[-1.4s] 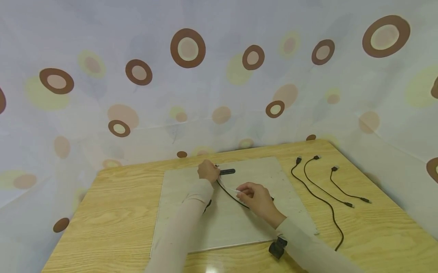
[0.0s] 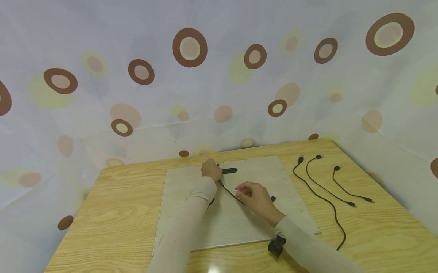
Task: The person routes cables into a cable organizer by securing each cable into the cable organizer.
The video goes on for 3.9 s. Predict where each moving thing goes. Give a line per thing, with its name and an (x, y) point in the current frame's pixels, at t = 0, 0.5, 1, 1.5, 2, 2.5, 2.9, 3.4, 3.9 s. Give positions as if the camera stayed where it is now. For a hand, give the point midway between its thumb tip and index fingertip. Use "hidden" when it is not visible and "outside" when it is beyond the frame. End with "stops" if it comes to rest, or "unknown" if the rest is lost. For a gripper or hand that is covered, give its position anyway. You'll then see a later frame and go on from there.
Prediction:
left hand: (224, 168) (223, 167) (223, 168) (223, 168) (224, 170) (225, 169) (226, 169) (226, 170) (232, 170)
right hand: (240, 190) (241, 191) (243, 192) (242, 191) (244, 196) (248, 195) (250, 196) (252, 197) (265, 190)

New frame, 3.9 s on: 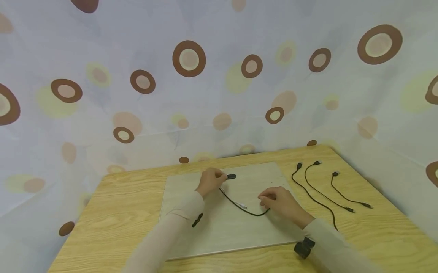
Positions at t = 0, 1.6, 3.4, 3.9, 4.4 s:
short black USB cable: (344, 197) (344, 197) hidden (338, 188) (349, 191)
left hand: (231, 175) (292, 232) (294, 237) (285, 226) (285, 225)
right hand: (263, 195) (339, 175) unknown

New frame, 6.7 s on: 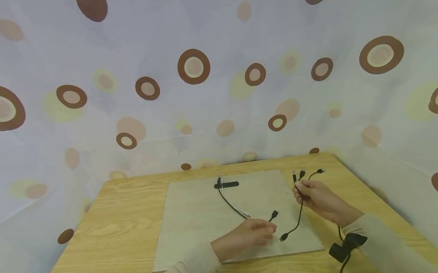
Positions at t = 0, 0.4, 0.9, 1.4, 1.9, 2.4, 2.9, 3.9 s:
short black USB cable: (300, 212) (295, 215) (287, 216) (276, 215) (257, 211) (242, 203) (230, 200) (222, 198)
left hand: (277, 226) (283, 244) (273, 239) (260, 233) (240, 221) (226, 213) (217, 209) (211, 206)
right hand: (296, 184) (289, 186) (283, 188) (272, 190) (257, 187) (247, 181) (237, 179) (232, 183)

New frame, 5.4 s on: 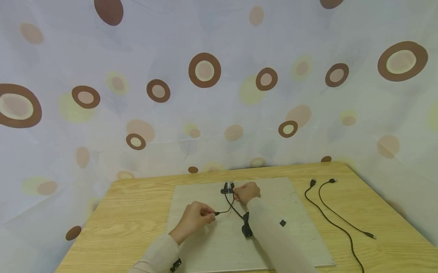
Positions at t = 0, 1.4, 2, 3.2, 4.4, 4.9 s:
left hand: (221, 213) (222, 213) (223, 215) (246, 222) (252, 231) (253, 232)
right hand: (240, 189) (243, 188) (242, 189) (327, 191) unknown

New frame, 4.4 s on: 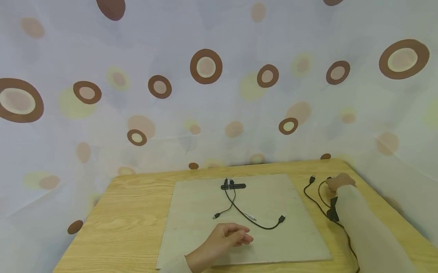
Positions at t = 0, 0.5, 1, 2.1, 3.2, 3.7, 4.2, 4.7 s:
medium thin black USB cable: hidden hidden (326, 204) (325, 205) (329, 205) (331, 206) (340, 199) (344, 195)

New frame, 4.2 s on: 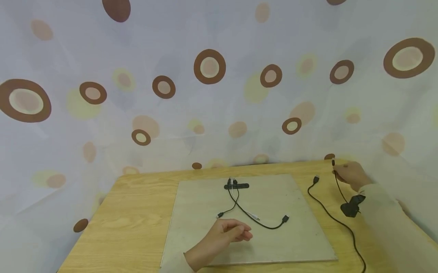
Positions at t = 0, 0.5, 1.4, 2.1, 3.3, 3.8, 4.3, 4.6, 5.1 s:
medium thin black USB cable: (344, 198) (349, 193) (343, 173) (332, 172) (303, 205) (298, 215) (292, 215) (281, 217) (260, 217)
left hand: (252, 224) (253, 224) (253, 225) (252, 224) (258, 222) (265, 244) (257, 246) (248, 242) (233, 236)
right hand: (331, 169) (344, 154) (352, 145) (341, 141) (310, 159) (302, 164) (293, 167) (282, 170) (269, 176)

